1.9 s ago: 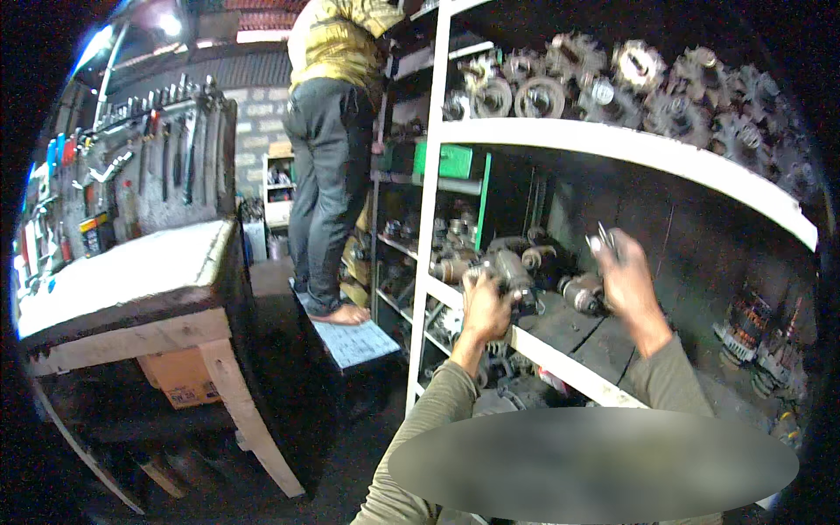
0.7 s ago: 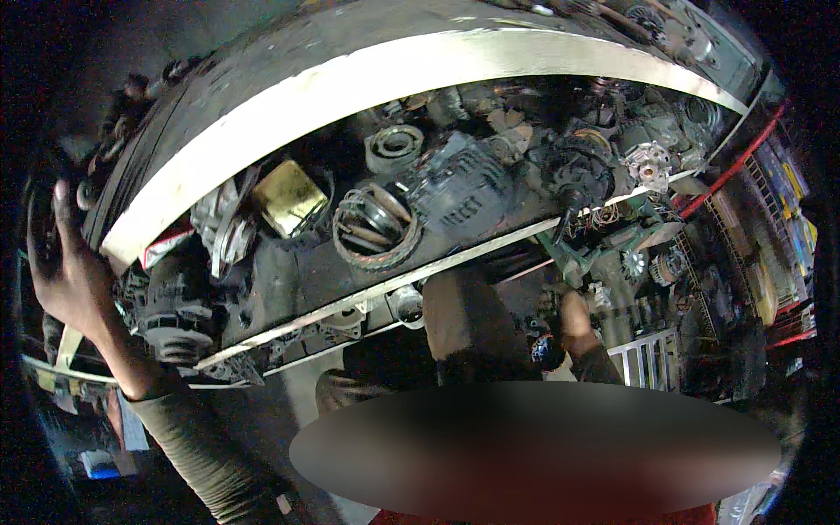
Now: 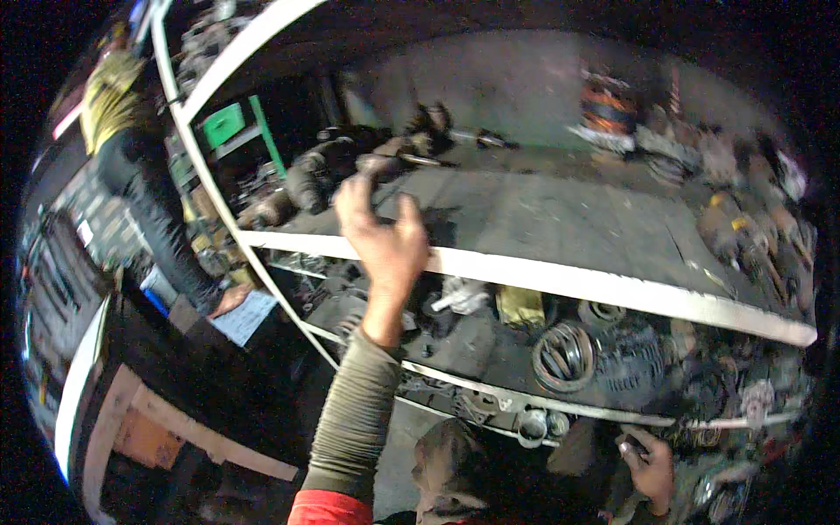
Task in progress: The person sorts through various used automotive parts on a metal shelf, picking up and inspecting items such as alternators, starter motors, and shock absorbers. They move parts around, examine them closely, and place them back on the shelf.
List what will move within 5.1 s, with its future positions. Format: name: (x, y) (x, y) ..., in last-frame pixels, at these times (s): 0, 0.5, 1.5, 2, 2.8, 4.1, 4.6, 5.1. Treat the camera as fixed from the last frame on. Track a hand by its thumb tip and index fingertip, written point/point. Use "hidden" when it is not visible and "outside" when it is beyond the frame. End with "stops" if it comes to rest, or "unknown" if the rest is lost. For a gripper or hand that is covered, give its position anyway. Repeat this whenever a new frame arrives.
long-shafted dusty armature: (386, 164) (386, 164) (398, 165) (392, 174) (595, 169) (679, 181) stops
left hand: (391, 197)/(375, 170) (302, 185)/(293, 174) (397, 157)/(386, 157) (393, 169)/(384, 160) (621, 181)/(584, 166) (419, 131)/(408, 129) (426, 136)/(418, 126) (410, 132)/(398, 135)
right hand: (620, 448)/(625, 429) (512, 212)/(523, 155) (495, 249)/(500, 218) (489, 240)/(500, 227) (511, 263)/(521, 257) (510, 239)/(534, 249) (503, 239)/(522, 240) (511, 242)/(521, 238)

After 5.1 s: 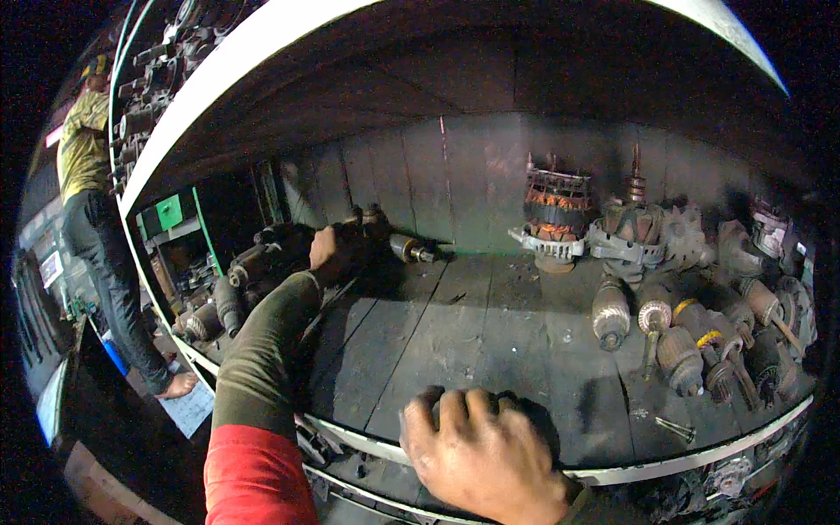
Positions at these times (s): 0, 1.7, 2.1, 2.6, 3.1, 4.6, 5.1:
shiny steel armature with yellow bands: (408, 247) (408, 247) (417, 240) (343, 278) (415, 352) (635, 372) (633, 374)
small dark brown armature: (348, 249) hidden hidden hidden hidden (535, 315) (535, 315)
left hand: (354, 237)/(342, 239) (235, 357)/(238, 371) (240, 358)/(238, 378) (234, 352)/(233, 367) (228, 344)/(229, 360) (220, 337)/(215, 330) (221, 342)/(214, 336)
right hand: (430, 427)/(442, 423) (445, 265)/(455, 242) (411, 254)/(431, 223) (381, 307)/(351, 247) (438, 397)/(426, 279) (665, 363)/(665, 268) (647, 393)/(658, 278)

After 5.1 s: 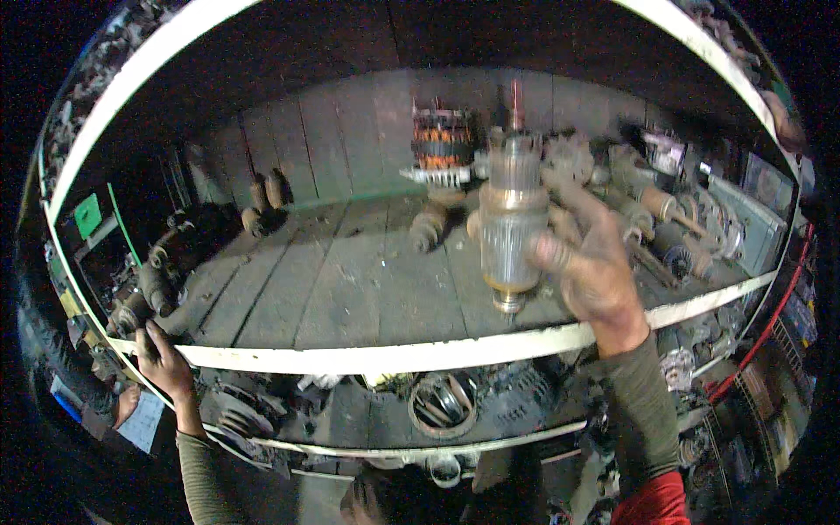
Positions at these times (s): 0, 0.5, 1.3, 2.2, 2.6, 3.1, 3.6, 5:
shiny steel armature with yellow bands: (513, 230) (515, 231) (526, 224) (522, 235) (522, 232) (528, 233) (534, 249) (534, 232)
left hand: (152, 326)/(145, 323) (152, 324)/(156, 333) (149, 324)/(143, 316) (148, 328)/(136, 313) (148, 324)/(137, 315) (145, 327)/(134, 313) (139, 322)/(130, 309) (150, 324)/(141, 315)
right hand: (533, 245)/(530, 168) (524, 255)/(520, 171) (536, 214)/(548, 175) (545, 208)/(537, 175) (543, 218)/(540, 172) (534, 213)/(546, 181) (528, 219)/(544, 198) (539, 217)/(538, 178)

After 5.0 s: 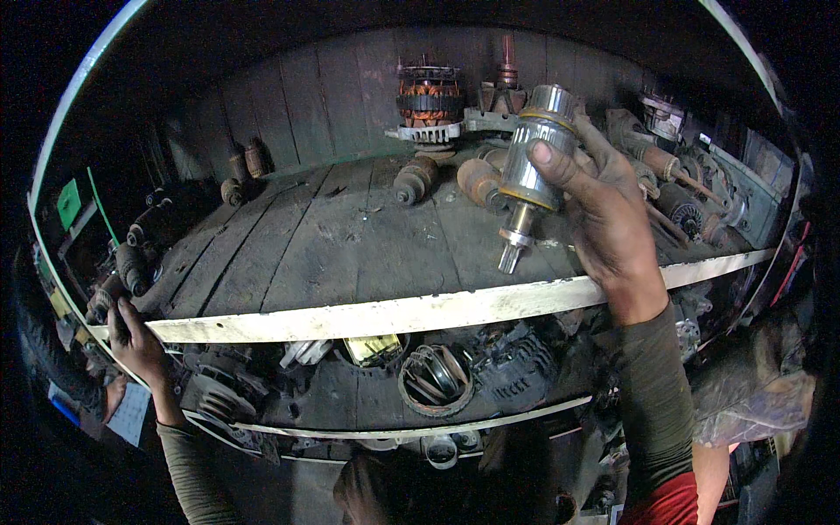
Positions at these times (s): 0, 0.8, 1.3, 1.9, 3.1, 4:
shiny steel armature with yellow bands: (537, 163) (548, 161) (548, 171) (545, 175) (511, 155) (523, 203)
left hand: (126, 306)/(118, 298) (127, 304)/(129, 305) (126, 304)/(131, 315) (126, 301)/(132, 315) (129, 299)/(134, 308) (137, 296)/(134, 303)
right hand: (541, 148)/(536, 117) (539, 199)/(557, 94) (539, 235)/(551, 96) (567, 225)/(535, 122) (499, 138)/(509, 104) (524, 183)/(533, 130)

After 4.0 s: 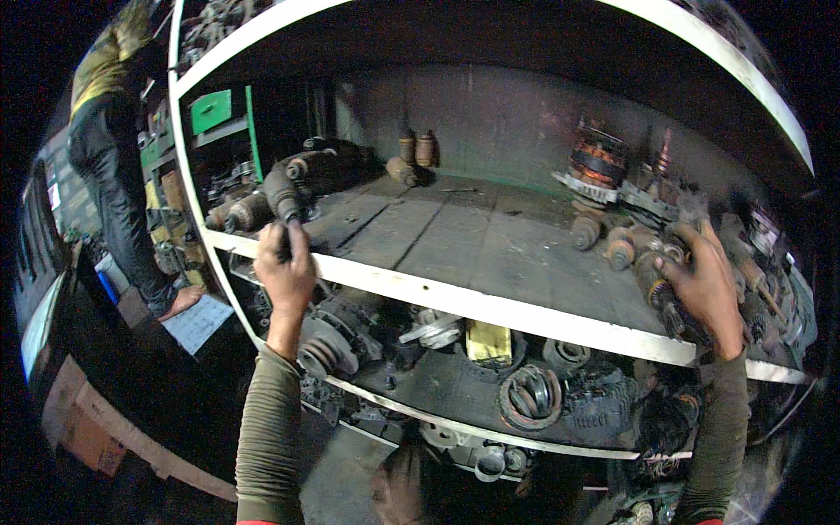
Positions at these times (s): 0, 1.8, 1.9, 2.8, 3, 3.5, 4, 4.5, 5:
small dusty tan armature: (402, 171) (694, 221) (692, 224) hidden hidden hidden hidden hidden hidden
grey-brown ribbed armature: (310, 165) (310, 165) (310, 165) (310, 165) (310, 161) (315, 165) (643, 195) (680, 251) (680, 251)
left hand: (295, 225)/(286, 230) (247, 231)/(246, 236) (249, 230)/(247, 234) (292, 175)/(270, 164) (311, 170)/(297, 157) (329, 146)/(307, 144) (658, 198)/(634, 188) (420, 143)/(404, 146) (296, 190)/(282, 174)
right hand: (663, 263)/(678, 225) (674, 210)/(692, 191) (681, 217)/(699, 199) (581, 280)/(603, 229) (577, 281)/(596, 229) (566, 295)/(581, 252) (604, 325)/(614, 285) (613, 298)/(614, 277) (597, 303)/(598, 273)

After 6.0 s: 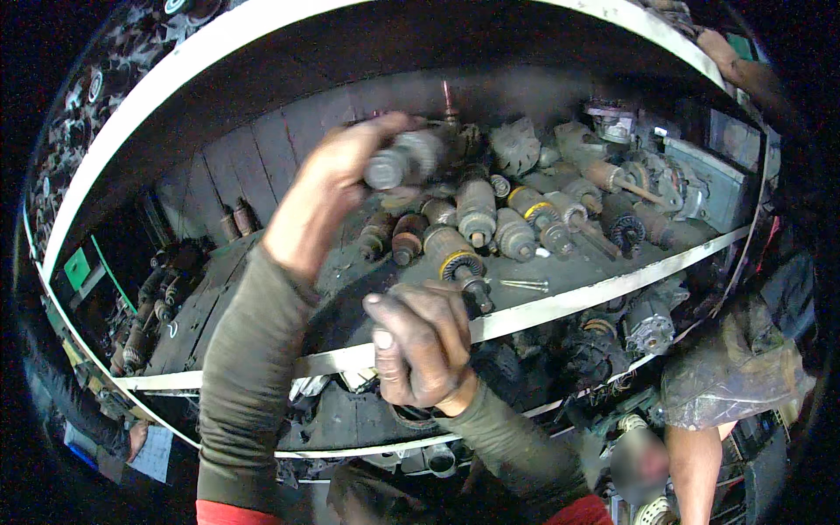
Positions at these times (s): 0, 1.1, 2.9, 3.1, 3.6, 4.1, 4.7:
stubby rusty armature: (244, 218) (244, 218) (326, 159) (469, 130) (548, 158) hidden hidden
large grey armature: (411, 157) hidden hidden (484, 197) (484, 197) hidden hidden
left hand: (407, 118)/(416, 124) (123, 350)/(124, 343) (173, 391)/(170, 376) (165, 384)/(164, 376) (158, 376)/(158, 371) (178, 372)/(169, 363) (191, 379)/(174, 364)
right hand: (371, 342)/(370, 299) (367, 255)/(371, 258) (330, 177)/(300, 122) (471, 162)/(479, 92) (526, 167)/(547, 147) (264, 210)/(269, 172) (171, 314)/(189, 284)

